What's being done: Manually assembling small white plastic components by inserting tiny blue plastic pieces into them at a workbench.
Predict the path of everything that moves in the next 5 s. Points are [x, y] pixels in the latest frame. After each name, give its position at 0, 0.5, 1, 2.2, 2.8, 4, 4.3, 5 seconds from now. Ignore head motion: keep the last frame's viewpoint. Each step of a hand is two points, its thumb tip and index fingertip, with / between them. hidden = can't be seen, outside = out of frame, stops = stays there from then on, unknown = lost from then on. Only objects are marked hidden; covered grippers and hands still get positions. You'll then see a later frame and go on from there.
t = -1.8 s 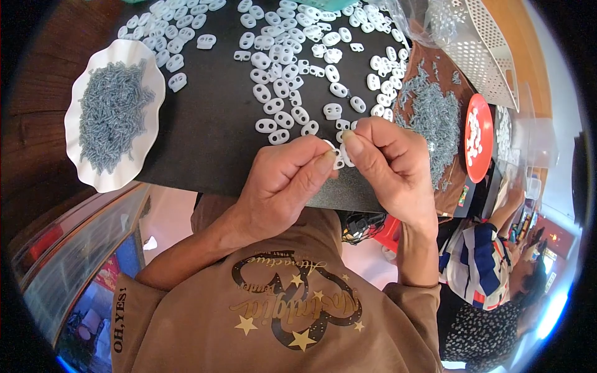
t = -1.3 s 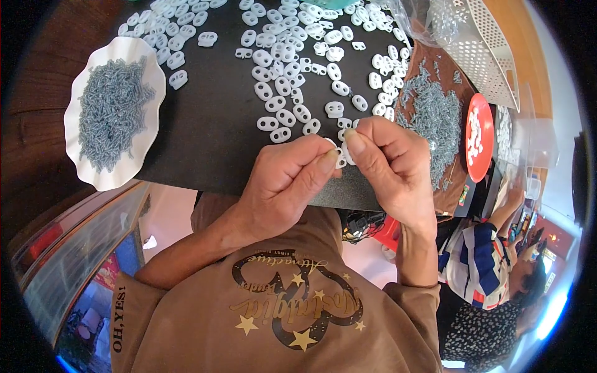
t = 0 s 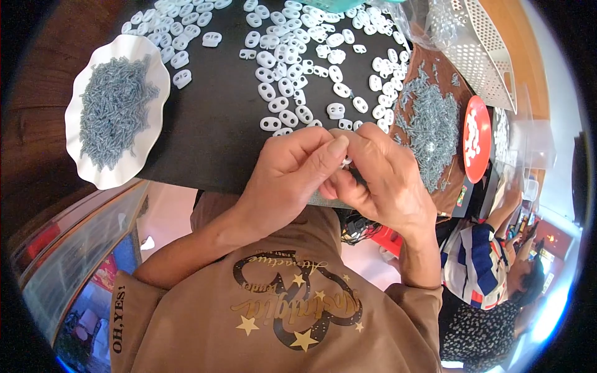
white cord-lock plunger: [343, 159] [345, 160] [342, 165] [339, 180] hidden hidden hidden hidden
white oval cord-lock shell: [346, 164] [343, 171] [338, 176] [337, 188] [474, 140] hidden hidden hidden
white cord-lock plunger: [359, 48] [359, 48] [359, 48] [359, 48] [359, 48] [361, 65] [340, 146] [333, 178]
left hand: [337, 144]/[344, 165] [334, 154]/[334, 171] [331, 156]/[320, 174] [327, 176]/[313, 188] [333, 167]/[311, 189] [335, 173]/[313, 187] [329, 152]/[331, 161] [329, 177]/[321, 190]
right hand: [340, 172]/[340, 136] [331, 174]/[344, 147] [322, 193]/[346, 160] [346, 186]/[353, 188] [476, 141]/[467, 154] [372, 66]/[375, 63] [355, 147]/[355, 144] [438, 119]/[439, 113]

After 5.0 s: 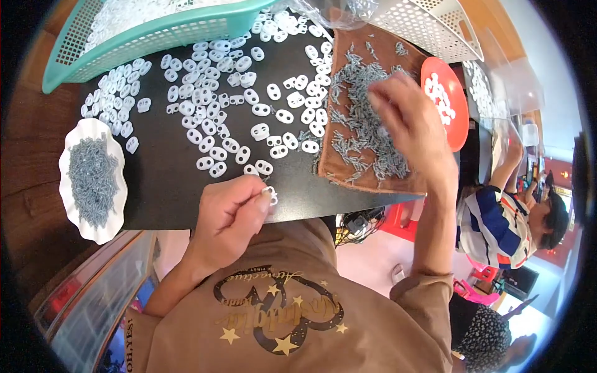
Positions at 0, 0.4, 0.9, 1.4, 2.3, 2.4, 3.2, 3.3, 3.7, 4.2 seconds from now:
white cord-lock plunger: [271, 196] [268, 194] [269, 197] [267, 200] [264, 193] [264, 190] [252, 185] stops
tiny blue-grey spring: hidden [377, 81] [390, 81] [386, 83] [371, 87] [363, 93] [258, 175] [255, 177] [257, 172] [258, 172]
left hand: [263, 196]/[263, 209] [260, 194]/[262, 207] [262, 196]/[262, 212] [258, 201]/[262, 213] [255, 196]/[263, 208] [255, 193]/[264, 204] [245, 192]/[265, 196] [243, 192]/[264, 194] [242, 191]/[262, 195] [244, 187]/[262, 194]
right hand: [377, 100]/[378, 92] [382, 81]/[389, 80] [395, 85]/[399, 84] [391, 88]/[396, 87] [370, 94]/[375, 103] [363, 99]/[366, 108] [260, 173]/[268, 178] [256, 174]/[265, 179] [259, 169]/[264, 173] [260, 169]/[264, 170]

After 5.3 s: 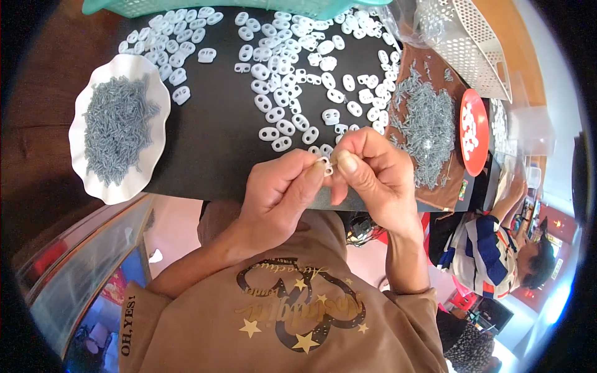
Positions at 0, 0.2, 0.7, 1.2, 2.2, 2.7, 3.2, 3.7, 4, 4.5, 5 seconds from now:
white oval cord-lock shell: [349, 82] [349, 82] [349, 82] [364, 79] [349, 134] [352, 159] [346, 158] [345, 155] [345, 154] [332, 161] [329, 161]
right hand: [342, 156]/[339, 164] [340, 161]/[338, 168] [331, 158]/[335, 166] [374, 92]/[377, 87] [355, 130]/[348, 134] [358, 159]/[345, 153] [352, 155]/[341, 150] [352, 151]/[341, 145] [352, 151]/[340, 143] [341, 154]/[328, 151] [331, 167]/[325, 148]

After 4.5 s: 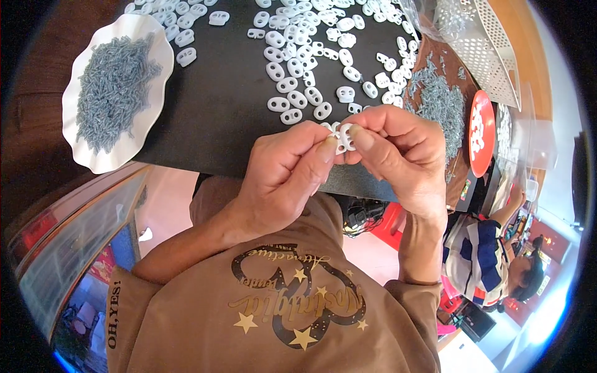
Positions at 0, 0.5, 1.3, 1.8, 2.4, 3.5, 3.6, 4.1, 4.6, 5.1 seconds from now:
white cord-lock plunger: [338, 143] [337, 144] [344, 145] [350, 151] [349, 154] [347, 165] [347, 166] [349, 158] [348, 156] [349, 171]
white oval cord-lock shell: [347, 137] [342, 137] [341, 154] [346, 161] [349, 160] [341, 178] [341, 178] [347, 169] [347, 167] [344, 184]
left hand: [329, 144]/[339, 158] [329, 147]/[339, 159] [335, 131]/[343, 156] [338, 141]/[335, 163] [336, 147]/[322, 171] [337, 152]/[321, 180] [337, 152]/[321, 180] [336, 153]/[324, 176] [334, 151]/[322, 174] [337, 159]/[323, 182]
right hand: [358, 130]/[344, 127] [345, 144]/[340, 123] [331, 166]/[337, 120] [328, 171]/[341, 135] [332, 185]/[354, 167] [319, 200]/[352, 155] [320, 198]/[351, 154] [331, 186]/[347, 180] [345, 175]/[341, 185] [323, 200]/[354, 158]

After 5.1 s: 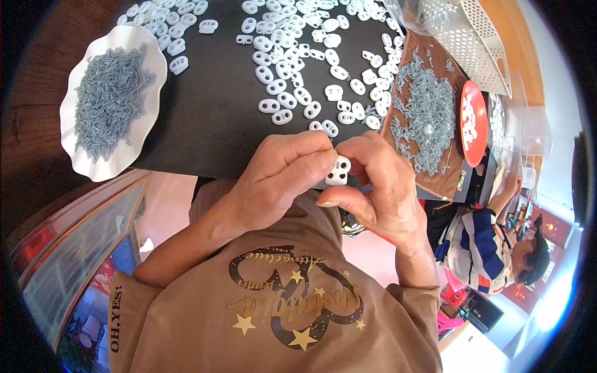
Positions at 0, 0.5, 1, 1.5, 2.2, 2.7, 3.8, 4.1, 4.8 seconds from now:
white cord-lock plunger: [341, 165] [337, 167] [324, 167] [325, 164] hidden hidden [392, 146] hidden hidden
white oval cord-lock shell: [337, 177] [336, 172] [324, 170] [325, 168] hidden hidden [392, 147] hidden hidden
left hand: [329, 154]/[317, 178] [325, 157]/[309, 178] [317, 151]/[308, 175] [316, 149]/[308, 178] [319, 145]/[323, 171] [339, 158]/[338, 175] [377, 146]/[387, 140] [376, 154]/[386, 147] [368, 164]/[374, 156]
right hand: [318, 195]/[346, 153] [315, 199]/[338, 156] [310, 186]/[330, 163] [313, 183]/[335, 164] [318, 171]/[344, 159] [336, 181]/[353, 168] [402, 163]/[402, 144] [402, 166]/[403, 155] [391, 170]/[395, 162]

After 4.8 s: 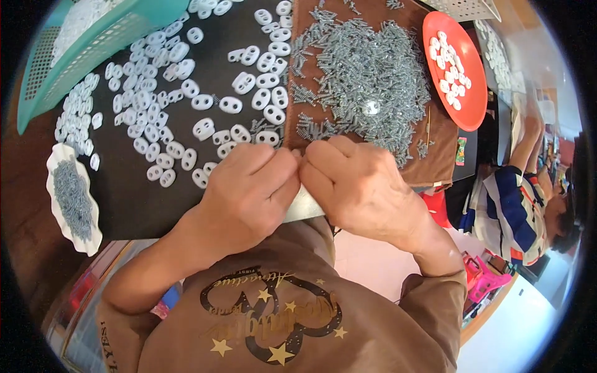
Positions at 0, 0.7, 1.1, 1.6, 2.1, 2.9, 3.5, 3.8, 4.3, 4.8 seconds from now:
white cord-lock plunger: hidden [302, 169] [285, 169] [281, 186] [268, 200] [238, 185] [233, 178] [237, 176] [201, 169] [190, 193]
white oval cord-lock shell: hidden [301, 174] [286, 175] [281, 193] [268, 205] [240, 191] [235, 184] [239, 181] [203, 174] [192, 198]
left hand: [283, 187]/[287, 176] [295, 165]/[291, 173] [268, 166]/[279, 180] [266, 193]/[268, 200] [254, 203]/[255, 211] [220, 194]/[241, 200] [214, 189]/[235, 201] [217, 188]/[237, 207] [185, 180]/[211, 194] [172, 193]/[200, 201]
right hand: [323, 182]/[322, 173] [317, 174]/[327, 164] [306, 186]/[313, 178] [294, 196]/[295, 189] [284, 212]/[278, 202] [248, 212]/[250, 202] [254, 196]/[250, 180] [255, 191]/[254, 179] [226, 211]/[223, 214] [195, 191]/[191, 178]

